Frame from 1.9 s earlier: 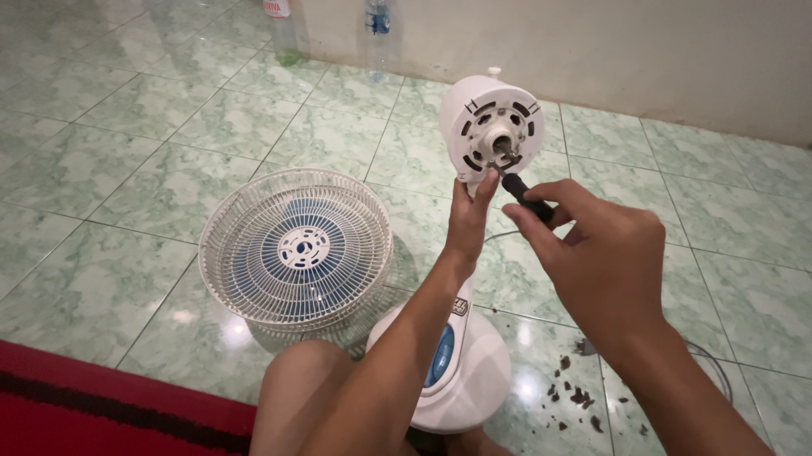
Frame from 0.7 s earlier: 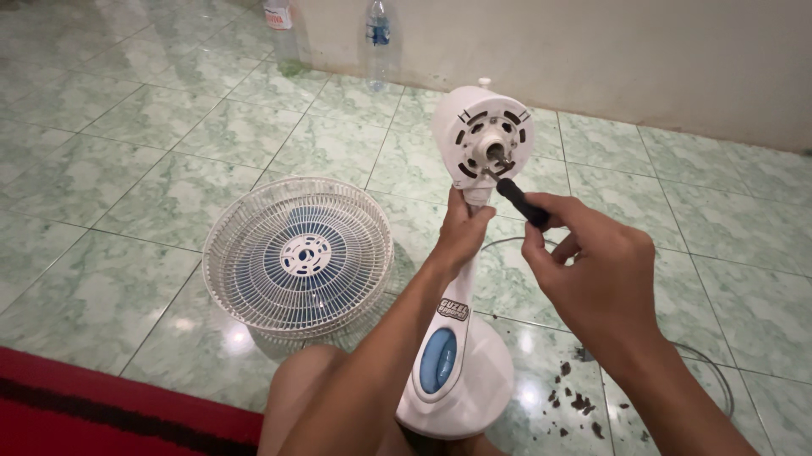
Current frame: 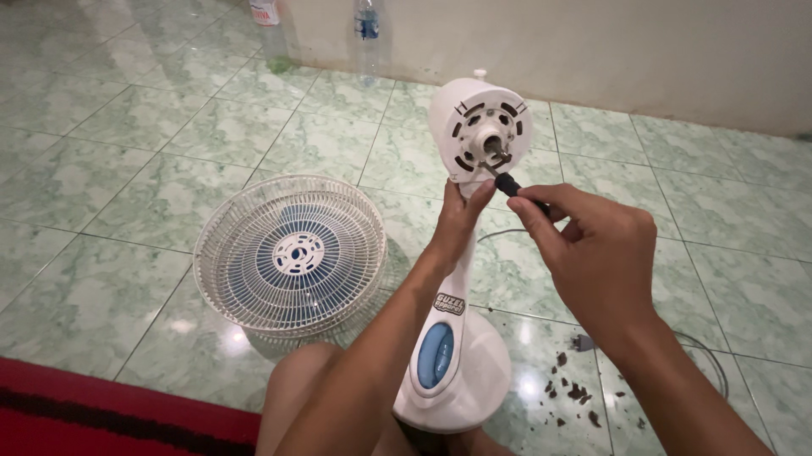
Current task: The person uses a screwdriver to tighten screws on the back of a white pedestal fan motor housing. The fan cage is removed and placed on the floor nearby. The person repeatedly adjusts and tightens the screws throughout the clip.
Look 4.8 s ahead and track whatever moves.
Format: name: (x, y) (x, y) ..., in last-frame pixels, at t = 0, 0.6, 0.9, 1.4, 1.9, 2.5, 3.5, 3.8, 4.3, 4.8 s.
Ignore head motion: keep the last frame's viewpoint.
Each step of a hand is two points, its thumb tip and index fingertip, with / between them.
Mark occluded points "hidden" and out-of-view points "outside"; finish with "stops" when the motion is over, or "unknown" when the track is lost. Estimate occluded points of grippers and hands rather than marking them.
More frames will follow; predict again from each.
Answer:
white pedestal fan body: (481, 132) (479, 130) (475, 129) (468, 130) (468, 129) (473, 132) (475, 132) (475, 130) (467, 136) (465, 135)
black-handled screwdriver: (510, 187) (507, 185) (508, 186) (511, 184) (516, 192) (529, 191) (536, 192) (532, 198) (545, 214) (517, 199)
left hand: (488, 185)/(478, 164) (487, 182)/(480, 162) (486, 201)/(472, 174) (480, 194)/(462, 172) (483, 206)/(456, 168) (473, 211)/(462, 177) (481, 207)/(466, 176) (478, 211)/(463, 182) (471, 208)/(459, 197) (485, 186)/(420, 168)
right hand: (513, 206)/(523, 195) (515, 212)/(532, 194) (512, 212)/(529, 195) (525, 221)/(532, 190) (532, 236)/(541, 210) (544, 222)/(560, 201) (556, 225)/(573, 206) (550, 234)/(568, 215) (564, 246)/(584, 232) (531, 231)/(551, 225)

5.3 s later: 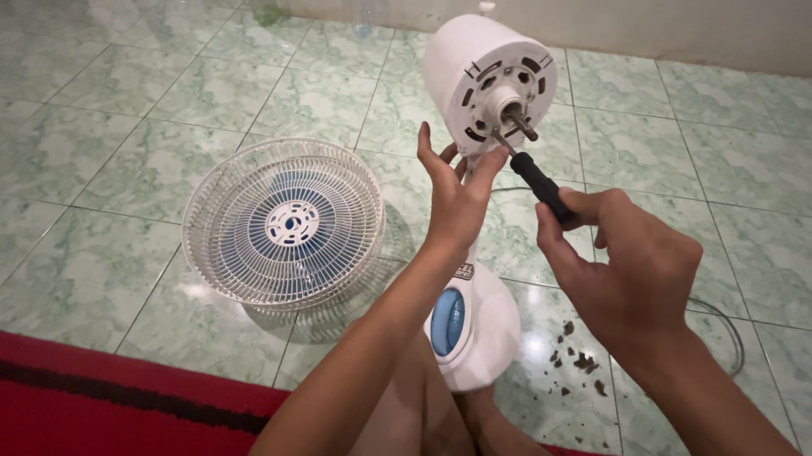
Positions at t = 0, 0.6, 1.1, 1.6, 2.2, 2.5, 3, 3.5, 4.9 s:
left hand: (501, 152)/(424, 128) (501, 152)/(430, 125) (501, 153)/(433, 125) (490, 157)/(445, 146) (482, 146)/(493, 143) (497, 145)/(514, 146) (499, 144)/(513, 142) (502, 143)/(513, 145) (504, 142)/(507, 137)
right hand: (544, 213)/(571, 203) (542, 212)/(569, 205) (540, 209)/(562, 199) (543, 227)/(563, 218) (543, 211)/(571, 213) (536, 225)/(561, 196) (543, 231)/(565, 214) (550, 225)/(570, 206) (548, 217)/(579, 189)

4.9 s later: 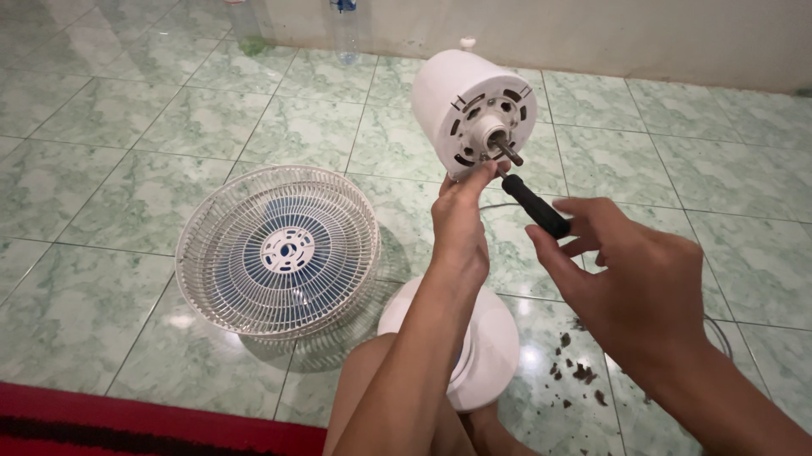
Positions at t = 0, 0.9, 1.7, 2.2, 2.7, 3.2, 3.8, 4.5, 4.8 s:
right hand: (537, 234)/(563, 207) (535, 232)/(559, 203) (538, 230)/(569, 217) (554, 233)/(565, 202) (537, 232)/(563, 203) (546, 236)/(547, 203) (540, 236)/(561, 196) (539, 239)/(557, 211) (540, 232)/(553, 201)

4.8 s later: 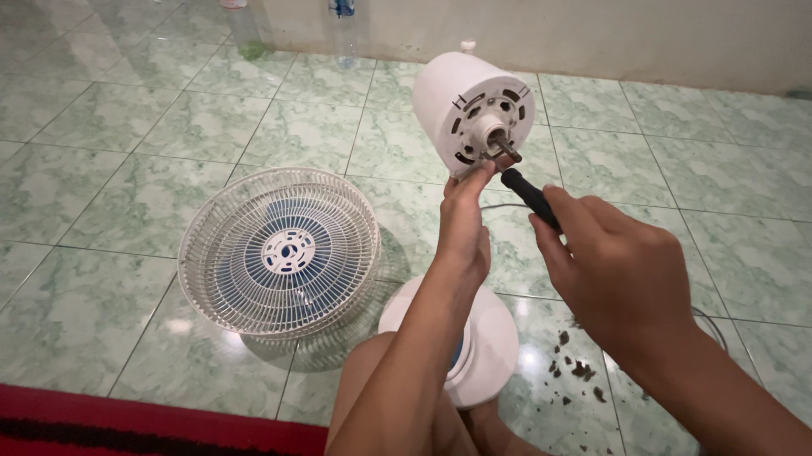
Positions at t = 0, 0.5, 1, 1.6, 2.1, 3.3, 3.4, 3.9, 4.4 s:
white pedestal fan body: (475, 117) (474, 116) (472, 116) (475, 115) (474, 116) (449, 102) (454, 104) (476, 117) (474, 121)
black-handled screwdriver: (521, 187) (521, 188) (514, 186) (519, 185) (521, 187) (613, 210) (625, 215) (766, 320) outside
left hand: (487, 165)/(495, 153) (486, 165)/(505, 163) (473, 163)/(497, 163) (491, 165)/(518, 163) (486, 165)/(513, 165) (469, 153)/(458, 148) (469, 155)/(453, 146) (484, 238)/(439, 203) (675, 397)/(668, 386)
right hand: (536, 228)/(548, 198) (531, 222)/(550, 209) (518, 220)/(545, 220) (522, 206)/(545, 216) (523, 203)/(544, 221) (626, 218)/(635, 211) (640, 224)/(649, 215) (793, 347)/(796, 317) outside

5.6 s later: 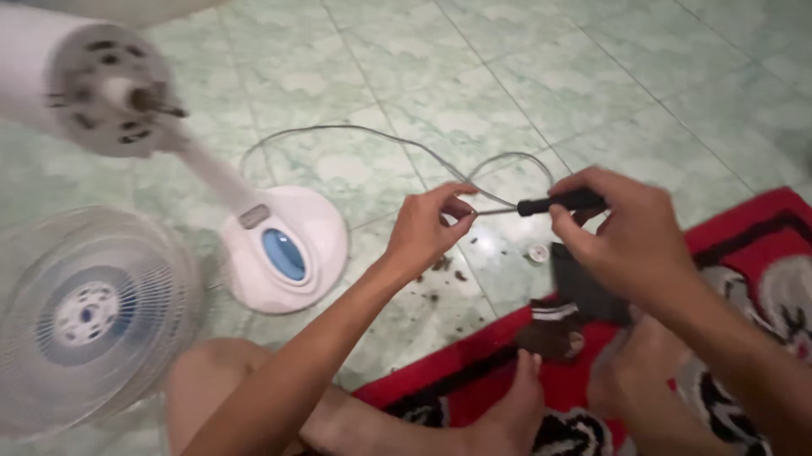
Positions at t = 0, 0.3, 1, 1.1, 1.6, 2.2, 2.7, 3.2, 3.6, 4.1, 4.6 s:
white pedestal fan body: (89, 86) (89, 86) (89, 86) (89, 86) (89, 86) (89, 86) (89, 86) (89, 86) (89, 86) (128, 87) (115, 73)
black-handled screwdriver: (539, 205) (464, 168) (439, 184) (442, 185) (453, 184) (386, 175) (276, 53) (255, 132) (294, 113) (301, 109) (278, 122)
small metal screw: (475, 213) (404, 187) (367, 212) (366, 211) (370, 213) (273, 168) (131, 137) (211, 173) (263, 134) (271, 136) (247, 147)
left hand: (469, 218)/(473, 198) (402, 192)/(403, 179) (368, 218)/(351, 155) (367, 219)/(348, 153) (375, 220)/(352, 151) (277, 160)/(233, 71) (170, 137)/outside (212, 168)/(116, 100) (224, 189)/(195, 197) (216, 143)/(181, 140) (213, 150)/(193, 142)
right hand: (559, 214)/(559, 191) (486, 170)/(488, 143) (469, 184)/(466, 156) (474, 188)/(474, 159) (483, 185)/(481, 158) (398, 201)/(403, 175) (247, 100)/(290, 113) (237, 170)/(248, 172) (266, 140)/(279, 146) (268, 136)/(281, 141) (245, 151)/(263, 154)

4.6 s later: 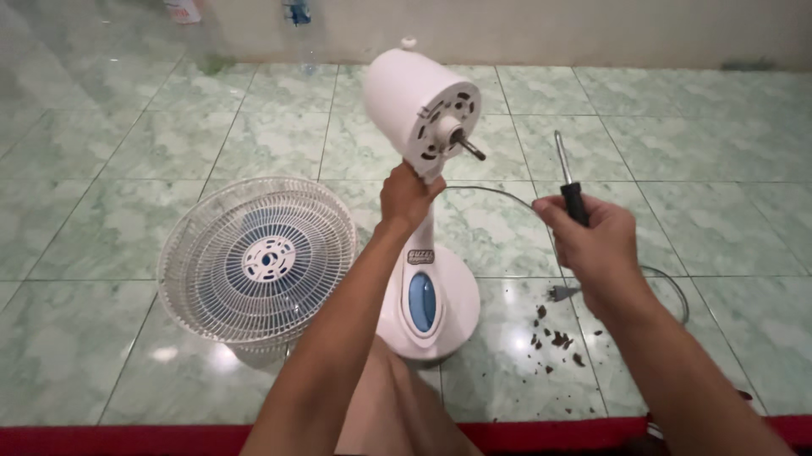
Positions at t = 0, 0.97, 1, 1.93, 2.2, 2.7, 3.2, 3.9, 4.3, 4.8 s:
white pedestal fan body: (422, 113) (410, 126) (409, 128) (421, 114) (420, 116) (418, 116) (419, 116) (419, 120) (422, 116) (416, 114)
black-handled screwdriver: (572, 196) (522, 125) (516, 129) (491, 113) (490, 112) (491, 112) (497, 113) (491, 116) (498, 119) (514, 148)
small metal screw: (534, 203) (485, 135) (479, 139) (463, 123) (461, 124) (463, 125) (464, 126) (465, 125) (468, 124) (457, 122)
left hand: (443, 184)/(426, 171) (440, 192)/(418, 185) (440, 192)/(418, 186) (436, 165)/(431, 148) (442, 166)/(436, 150) (441, 165)/(440, 152) (442, 165)/(438, 148) (447, 166)/(443, 154) (444, 163)/(438, 148) (432, 161)/(427, 146)
right hand: (536, 205)/(539, 211) (494, 136)/(492, 135) (488, 139)/(486, 138) (471, 123)/(470, 120) (471, 122)/(472, 123) (471, 121)/(471, 122) (474, 118)/(477, 123) (473, 114)/(472, 128) (482, 119)/(475, 131) (506, 156)/(512, 133)

